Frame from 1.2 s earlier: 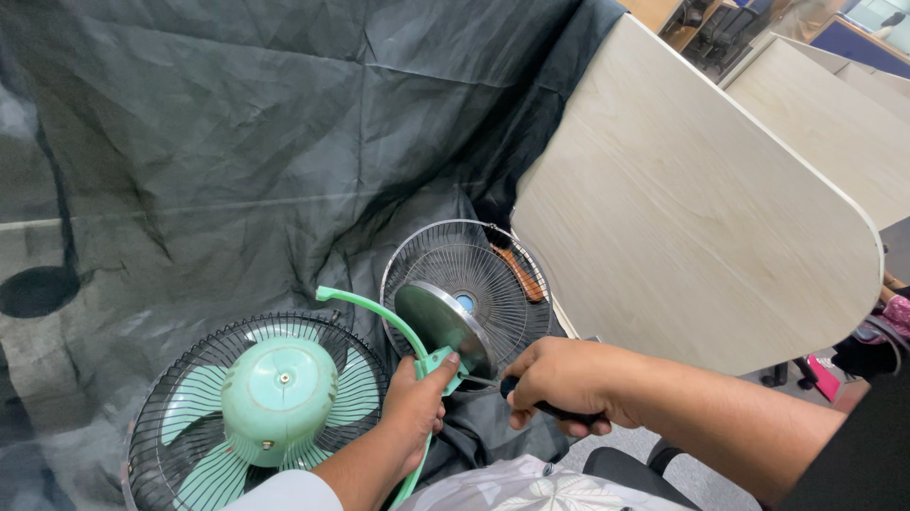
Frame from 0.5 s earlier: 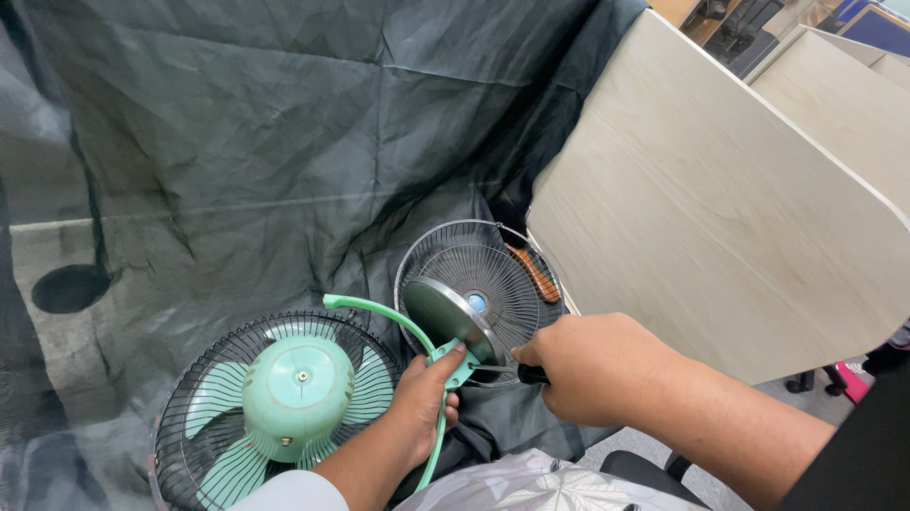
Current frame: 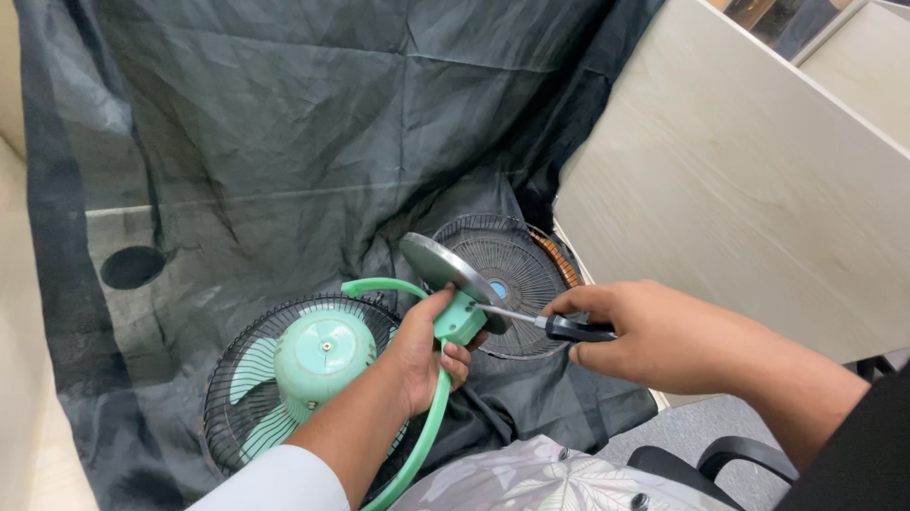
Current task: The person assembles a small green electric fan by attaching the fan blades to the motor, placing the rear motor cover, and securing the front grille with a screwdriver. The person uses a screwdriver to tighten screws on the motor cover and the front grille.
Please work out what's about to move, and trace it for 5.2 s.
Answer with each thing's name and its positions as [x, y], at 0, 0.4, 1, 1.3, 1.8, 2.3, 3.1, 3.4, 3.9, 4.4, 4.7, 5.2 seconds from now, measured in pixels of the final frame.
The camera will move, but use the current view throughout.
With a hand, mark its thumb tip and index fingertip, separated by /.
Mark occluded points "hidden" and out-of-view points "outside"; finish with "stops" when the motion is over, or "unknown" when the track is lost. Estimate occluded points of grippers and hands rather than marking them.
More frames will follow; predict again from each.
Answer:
green fan stand with round metal base: [455, 315] [389, 284] [210, 250] [183, 256] [164, 262] [156, 279] [242, 253] [250, 250] [268, 252] stops
black-handled screwdriver: [560, 326] [544, 285] [492, 270] [488, 272] [482, 278] [480, 281] [392, 308] [377, 291] [376, 286] [382, 290] [411, 290] [482, 291]
left hand: [450, 287]/[477, 317] [380, 245]/[410, 278] [231, 268]/[189, 248] [203, 273]/[164, 253] [178, 281]/[154, 266] [154, 300]/[149, 284] [256, 273]/[223, 248] [269, 270]/[233, 241] [286, 274]/[251, 245] [289, 277]/[253, 246] [288, 267]/[242, 248] [281, 270]/[276, 242]
right hand: [570, 358]/[545, 316] [559, 322]/[532, 276] [498, 306]/[487, 270] [496, 308]/[479, 272] [492, 313]/[478, 279] [490, 315]/[475, 279] [414, 344]/[374, 293] [402, 327]/[362, 270] [399, 319]/[362, 278] [403, 326]/[375, 265] [432, 325]/[395, 285] [513, 325]/[471, 283]

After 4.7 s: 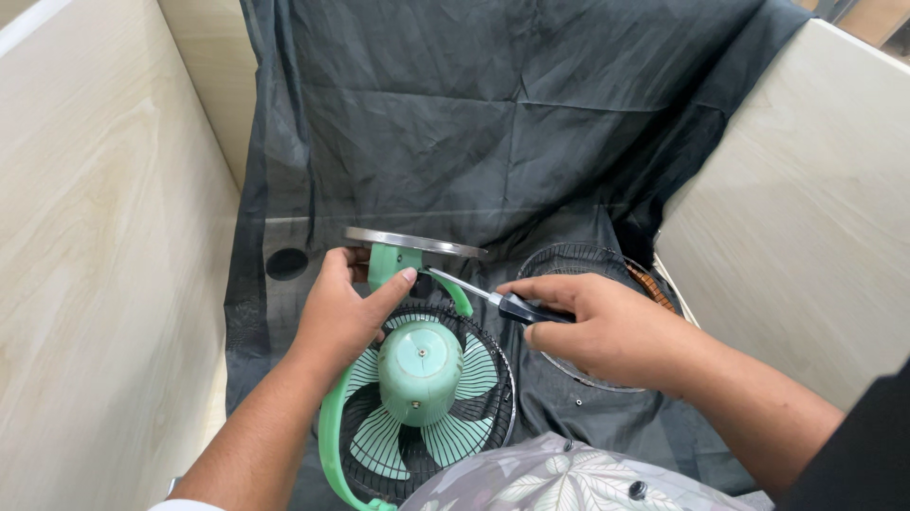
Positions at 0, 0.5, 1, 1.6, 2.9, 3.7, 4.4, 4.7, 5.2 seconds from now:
green fan stand with round metal base: [392, 267] [396, 266] [437, 276] [449, 298] [467, 328] [471, 338] stops
black-handled screwdriver: [509, 305] [576, 313] [649, 287] [592, 264] [591, 287] [590, 287] [584, 269] stops
left hand: [410, 278]/[376, 260] [405, 279]/[402, 257] [440, 283]/[442, 247] [459, 312]/[462, 273] [472, 351]/[469, 318] [479, 362]/[481, 323] [480, 355]/[481, 316] stops
right hand: [525, 338]/[495, 301] [604, 348]/[565, 306] [680, 316]/[677, 286] [624, 292]/[597, 256] [615, 286]/[603, 277] [662, 164]/[648, 176] [665, 207]/[660, 178] [664, 208]/[666, 181] [664, 208]/[669, 181]

